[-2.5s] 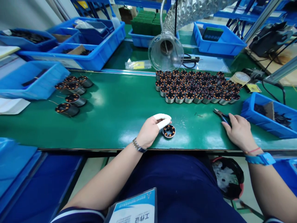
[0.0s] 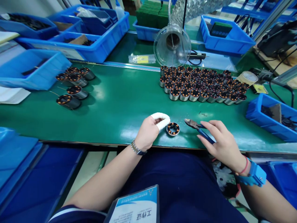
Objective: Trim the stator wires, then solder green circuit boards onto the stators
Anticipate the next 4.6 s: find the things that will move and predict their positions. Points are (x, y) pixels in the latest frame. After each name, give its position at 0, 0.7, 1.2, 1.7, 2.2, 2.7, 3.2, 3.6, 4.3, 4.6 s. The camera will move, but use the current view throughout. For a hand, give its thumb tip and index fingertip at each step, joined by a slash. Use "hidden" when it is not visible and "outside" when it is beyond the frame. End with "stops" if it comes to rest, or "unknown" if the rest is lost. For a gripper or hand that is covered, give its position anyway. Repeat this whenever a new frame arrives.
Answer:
blue-handled wire cutters: (199, 128) (193, 129) (185, 124) (185, 124) (202, 124) (204, 132) (208, 133) (221, 120) (229, 119) (229, 119)
copper-wound stator: (173, 129) (173, 129) (172, 129) (172, 129) (173, 128) (170, 122) (171, 123) (172, 122) (185, 127) (153, 98)
left hand: (171, 120)/(169, 120) (171, 121)/(170, 120) (172, 120)/(171, 120) (172, 120)/(171, 120) (174, 137)/(171, 120) (163, 129)/(170, 125) (161, 132)/(171, 134) (161, 131)/(171, 133) (168, 135)/(178, 137) (158, 105)/(150, 95)
right hand: (201, 137)/(201, 123) (196, 138)/(195, 124) (189, 132)/(189, 120) (188, 133)/(189, 121) (205, 133)/(205, 120) (210, 138)/(207, 127) (213, 140)/(210, 128) (222, 129)/(225, 118) (191, 139)/(192, 142) (188, 113)/(185, 114)

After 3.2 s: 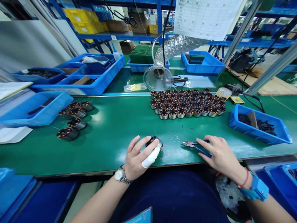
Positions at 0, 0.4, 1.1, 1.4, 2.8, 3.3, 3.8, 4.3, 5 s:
blue-handled wire cutters: (195, 146) (206, 132) (213, 130) stops
copper-wound stator: (155, 143) (156, 142) (165, 145) (143, 121) (149, 99) stops
copper-wound stator: (68, 134) (68, 134) (68, 134) (68, 134) (69, 132) (157, 152) (164, 152) stops
left hand: (152, 151)/(160, 152) (152, 151)/(160, 151) (157, 154)/(166, 154) (149, 126)/(142, 118) (78, 132)/(63, 131) (158, 158)/(159, 154) (168, 160)/(171, 143) stops
right hand: (201, 152)/(198, 141) (209, 139)/(210, 129) (178, 155)/(179, 158) (176, 129)/(174, 131) (199, 144)/(199, 140) (185, 142)/(185, 143) (172, 136)/(172, 138) (171, 136)/(171, 138) (172, 141)/(170, 143)

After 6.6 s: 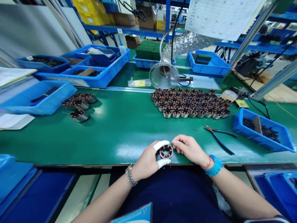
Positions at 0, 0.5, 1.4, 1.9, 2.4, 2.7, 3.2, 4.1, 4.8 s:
copper-wound stator: (166, 152) (166, 160) (163, 150) (164, 148) (166, 147) stops
left hand: (169, 160)/(169, 144) (168, 175)/(172, 153) (167, 158)/(170, 146) (156, 149)/(158, 149) (149, 131)/(149, 132) (159, 151)/(161, 148) (149, 127)/(147, 127) (157, 142)/(152, 133) (169, 152)/(170, 140)
right hand: (174, 142)/(174, 145) (178, 156)/(177, 159) (172, 157)/(165, 150) (168, 157)/(164, 140) (163, 155)/(164, 144) (162, 155)/(166, 145) (161, 153)/(168, 146) (163, 152)/(170, 148) (210, 140)/(218, 128)

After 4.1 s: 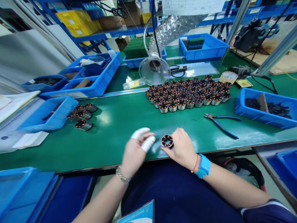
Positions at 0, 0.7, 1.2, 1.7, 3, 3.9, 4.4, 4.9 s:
blue-handled wire cutters: (216, 120) (215, 119) (221, 117) (188, 131) (186, 130) (180, 130) (180, 130) (183, 126)
left hand: (154, 137)/(150, 130) (168, 145)/(168, 134) (169, 145)/(170, 127) (174, 129)/(173, 129) (174, 129)/(173, 129) (166, 129)/(165, 129) (166, 130)/(165, 129) (167, 132)/(165, 128)
right hand: (163, 146)/(170, 141) (212, 127)/(219, 113) (221, 123)/(224, 114) (193, 139)/(191, 127) (191, 138)/(190, 127) (184, 138)/(184, 126) (184, 137)/(183, 126) (186, 135)/(186, 124)

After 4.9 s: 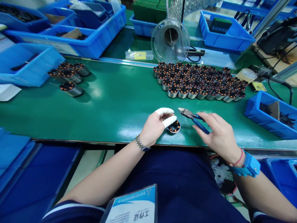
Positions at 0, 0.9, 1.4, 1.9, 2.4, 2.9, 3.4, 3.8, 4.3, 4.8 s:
blue-handled wire cutters: (194, 117) (186, 124) (186, 123) (209, 128) (233, 116) (236, 111) stops
copper-wound stator: (174, 126) (174, 127) (174, 127) (173, 126) (169, 119) (159, 103) (154, 85) (158, 85) stops
copper-wound stator: (71, 89) (71, 89) (71, 89) (71, 89) (71, 89) (71, 89) (71, 89) (70, 82) (115, 108) (168, 133)
left hand: (176, 119)/(174, 114) (172, 120)/(172, 120) (171, 120)/(171, 120) (176, 135)/(173, 121) (160, 126)/(171, 126) (161, 110)/(156, 98) (163, 90)/(157, 82) (103, 91)/(84, 77) (119, 112)/(112, 108) (170, 142)/(169, 125)
right hand: (196, 127)/(198, 115) (189, 132)/(190, 120) (189, 133)/(190, 121) (212, 134)/(207, 123) (226, 125)/(231, 114) (216, 124)/(221, 114) (208, 129)/(212, 120) (212, 129)/(214, 121) (211, 114)/(208, 117) (205, 114)/(204, 116)

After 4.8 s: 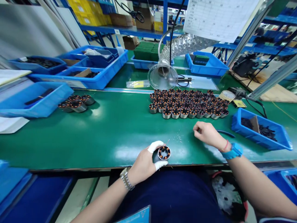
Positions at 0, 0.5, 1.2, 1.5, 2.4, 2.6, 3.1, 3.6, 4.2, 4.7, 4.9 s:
left hand: (166, 162)/(165, 145) (171, 164)/(172, 144) (171, 163)/(172, 144) (171, 163)/(172, 144) (171, 163)/(172, 144) (170, 164)/(172, 144) (170, 163)/(168, 145) (169, 169)/(170, 149) (167, 162)/(170, 147) (168, 160)/(171, 146) (164, 161)/(170, 140)
right hand: (196, 131)/(195, 133) (176, 138)/(176, 138) (173, 140)/(173, 141) (174, 143)/(173, 144) (175, 142)/(172, 145) (174, 143)/(171, 144) (172, 143)/(171, 147) (176, 146)/(172, 142) (172, 147)/(174, 154) (173, 157)/(166, 149) (177, 157)/(171, 146)

